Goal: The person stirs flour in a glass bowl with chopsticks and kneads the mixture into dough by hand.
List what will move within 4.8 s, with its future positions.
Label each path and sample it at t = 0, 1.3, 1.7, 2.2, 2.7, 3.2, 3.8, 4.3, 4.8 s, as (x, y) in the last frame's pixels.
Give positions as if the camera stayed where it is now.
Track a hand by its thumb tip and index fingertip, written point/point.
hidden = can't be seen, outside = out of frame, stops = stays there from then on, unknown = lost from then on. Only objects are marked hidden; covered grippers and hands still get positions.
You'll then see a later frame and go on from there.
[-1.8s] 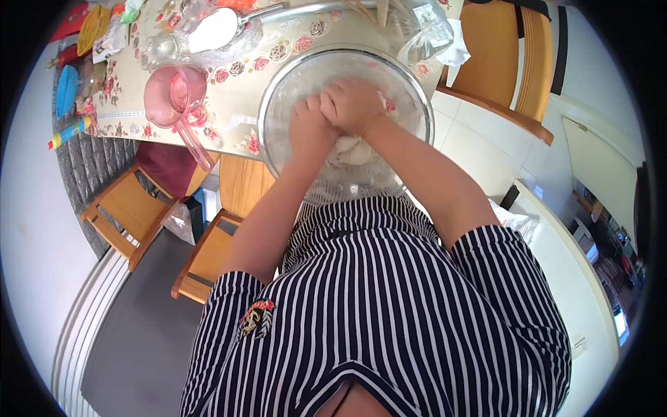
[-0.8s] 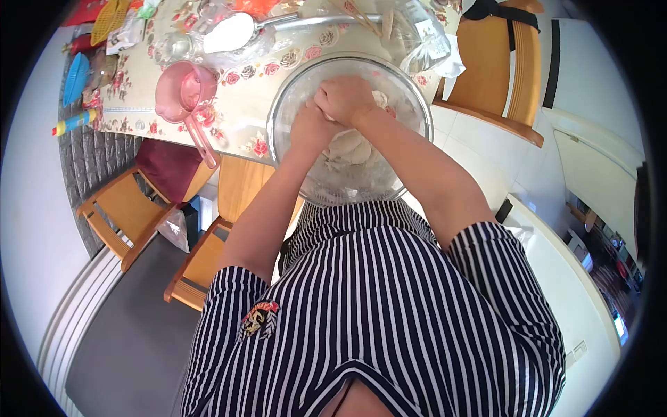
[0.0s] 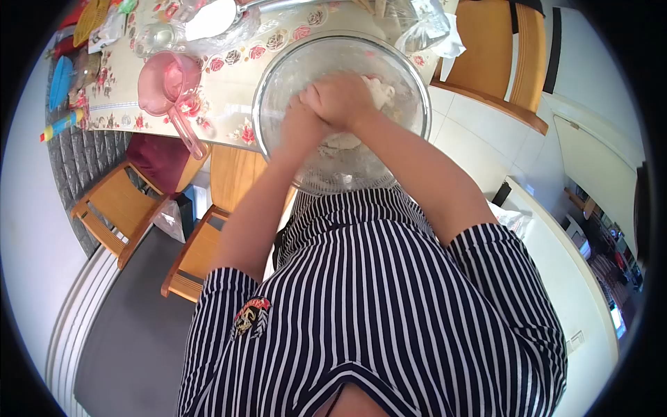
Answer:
large glass mixing bowl: (342, 113) (342, 110) (341, 111) (340, 110) (340, 113) (341, 109) (341, 113) (332, 53) (332, 55)
lump of white dough: (356, 113) (368, 125) (354, 101) (360, 122) (342, 101) (364, 120) (350, 153) (367, 63) (360, 71)
left hand: (336, 116)/(317, 85) (347, 139)/(331, 104) (345, 112)/(317, 79) (341, 143)/(323, 110) (348, 129)/(323, 100) (358, 157)/(329, 112) (363, 165)/(335, 129) (365, 90)/(327, 50) (358, 90)/(320, 59)
right hand: (309, 95)/(316, 91) (327, 108)/(333, 112) (309, 74)/(322, 84) (319, 117)/(321, 114) (299, 76)/(316, 84) (334, 107)/(341, 111) (342, 118)/(351, 118) (328, 45)/(342, 54) (322, 43)/(339, 57)

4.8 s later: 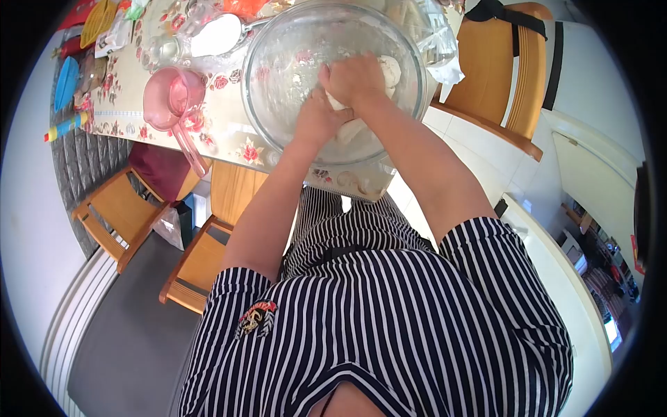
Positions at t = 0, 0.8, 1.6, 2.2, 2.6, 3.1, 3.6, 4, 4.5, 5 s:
large glass mixing bowl: (333, 81) (327, 150) (330, 153) (329, 159) (326, 160) (329, 153) stops
lump of white dough: (361, 99) (344, 161) (361, 168) (342, 164) (342, 164) (354, 155) (314, 120) (318, 119) stops
left hand: (358, 116)/(323, 83) (284, 164)/(279, 141) (355, 158)/(347, 126) (256, 144)/(264, 136) (256, 137)/(261, 128) (358, 175)/(330, 151) (311, 140)/(297, 117) stops
right hand: (325, 68)/(341, 82) (309, 156)/(296, 137) (390, 114)/(392, 87) (326, 122)/(329, 115) (307, 157)/(309, 156) (372, 144)/(366, 133) (303, 169)/(314, 137) (333, 164)/(349, 131) (317, 212)/(335, 186) (294, 211)/(300, 188)

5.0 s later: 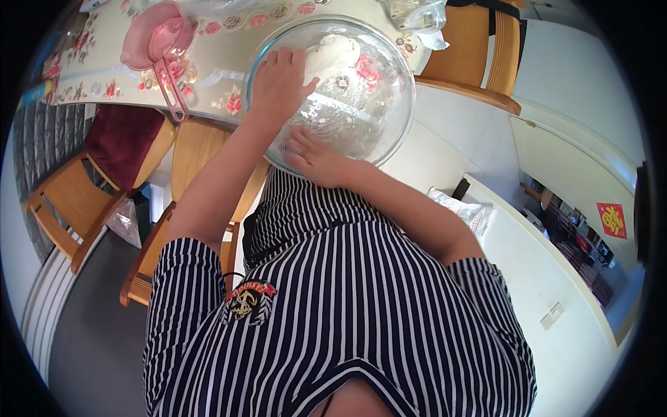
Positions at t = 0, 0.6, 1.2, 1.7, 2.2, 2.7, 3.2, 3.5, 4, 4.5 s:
lump of white dough: (323, 60) (327, 63) (329, 63) (328, 63) (326, 64) (328, 62) (324, 62) (329, 86) (343, 124) (337, 101)
left hand: (312, 80)/(299, 58) (315, 81)/(302, 58) (316, 79)/(303, 58) (316, 81)/(303, 61) (317, 80)/(305, 55) (316, 81)/(305, 57) (317, 79)/(303, 58) (322, 102)/(311, 81) (339, 134)/(334, 111) (334, 121)/(342, 89)
right hand: (288, 159)/(290, 140) (309, 136)/(309, 108) (347, 173)/(341, 156) (367, 150)/(375, 126) (384, 114)/(381, 83) (374, 93)/(369, 59) (383, 125)/(384, 99) (374, 66)/(376, 80) (277, 98)/(282, 96) (347, 77)/(346, 80)

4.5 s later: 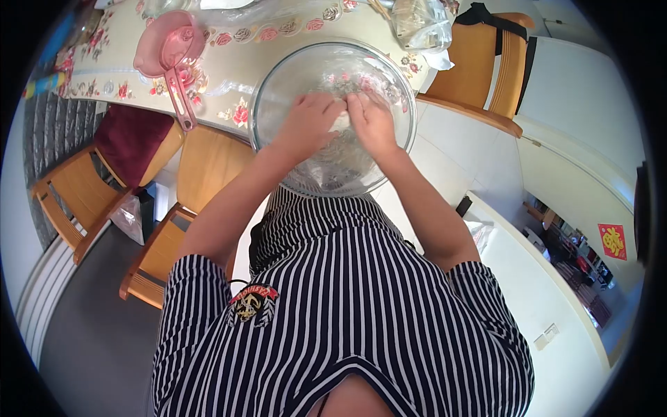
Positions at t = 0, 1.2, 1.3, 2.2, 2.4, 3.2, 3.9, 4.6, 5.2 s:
lump of white dough: (340, 120) (347, 131) (347, 128) (355, 132) (352, 126) (343, 95) (332, 116) (340, 104) (343, 124)
left hand: (336, 139)/(346, 108) (332, 152)/(318, 116) (327, 149)/(313, 114) (329, 153)/(313, 125) (338, 152)/(315, 121) (312, 107)/(299, 98) (329, 127)/(304, 95) (332, 120)/(300, 102) (358, 103)/(351, 75)
right hand: (350, 97)/(349, 99) (321, 116)/(326, 116) (320, 112)/(324, 112) (316, 118)/(322, 120) (314, 107)/(318, 109) (302, 70)/(316, 81) (309, 93)/(313, 94) (300, 79)/(305, 78) (403, 77)/(379, 79)

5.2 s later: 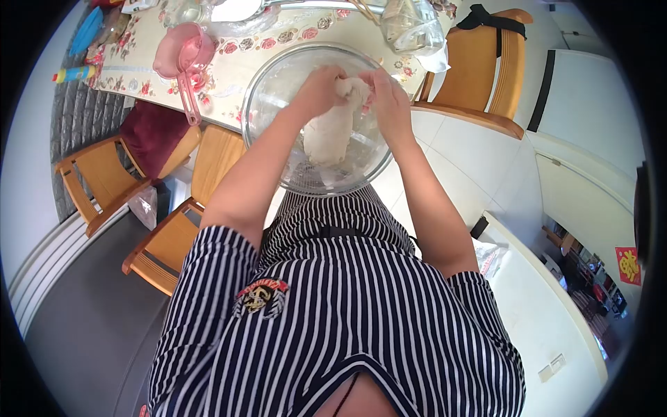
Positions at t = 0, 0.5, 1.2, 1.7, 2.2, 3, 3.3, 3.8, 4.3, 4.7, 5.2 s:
lump of white dough: (331, 125) (310, 132) (327, 130) (313, 121) (304, 130) (313, 122) (312, 128) (320, 119) (337, 125) (326, 123) (337, 133)
left hand: (345, 104)/(340, 78) (311, 142)/(299, 106) (321, 140)/(308, 104) (311, 127)/(304, 102) (304, 139)/(285, 102) (321, 138)/(299, 103) (316, 135)/(305, 111) (328, 132)/(299, 103) (325, 144)/(313, 115) (321, 150)/(302, 106) (329, 157)/(308, 116)
right hand: (378, 74)/(359, 79) (301, 121)/(306, 100) (313, 86)/(320, 99) (302, 108)/(305, 103) (295, 107)/(303, 110) (296, 87)/(302, 90) (304, 116)/(302, 109) (298, 86)/(305, 96) (315, 110)/(316, 111) (313, 88)/(319, 98) (307, 114)/(314, 117)

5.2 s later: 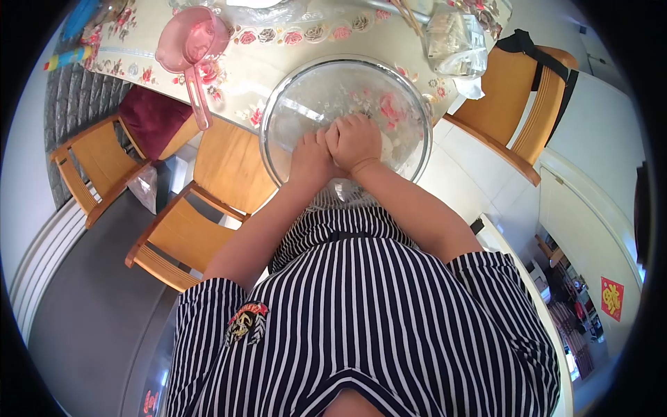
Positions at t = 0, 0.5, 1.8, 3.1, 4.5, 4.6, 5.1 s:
large glass mixing bowl: (346, 132) (347, 136) (345, 132) (346, 132) (355, 124) stops
lump of white dough: (360, 151) (344, 118) (341, 132) (348, 105) (358, 146) (358, 149) (360, 133)
left hand: (347, 173)/(330, 127) (343, 140)/(324, 87) (340, 152)/(314, 113) (336, 116)/(335, 82) (365, 181)/(358, 121) (378, 177)/(369, 115) (356, 115)/(344, 85)
right hand: (331, 128)/(338, 130) (341, 82)/(344, 82) (328, 95)/(335, 104) (337, 87)/(342, 87) (351, 120)/(350, 117) (353, 127)/(359, 122) (346, 90)/(351, 91)

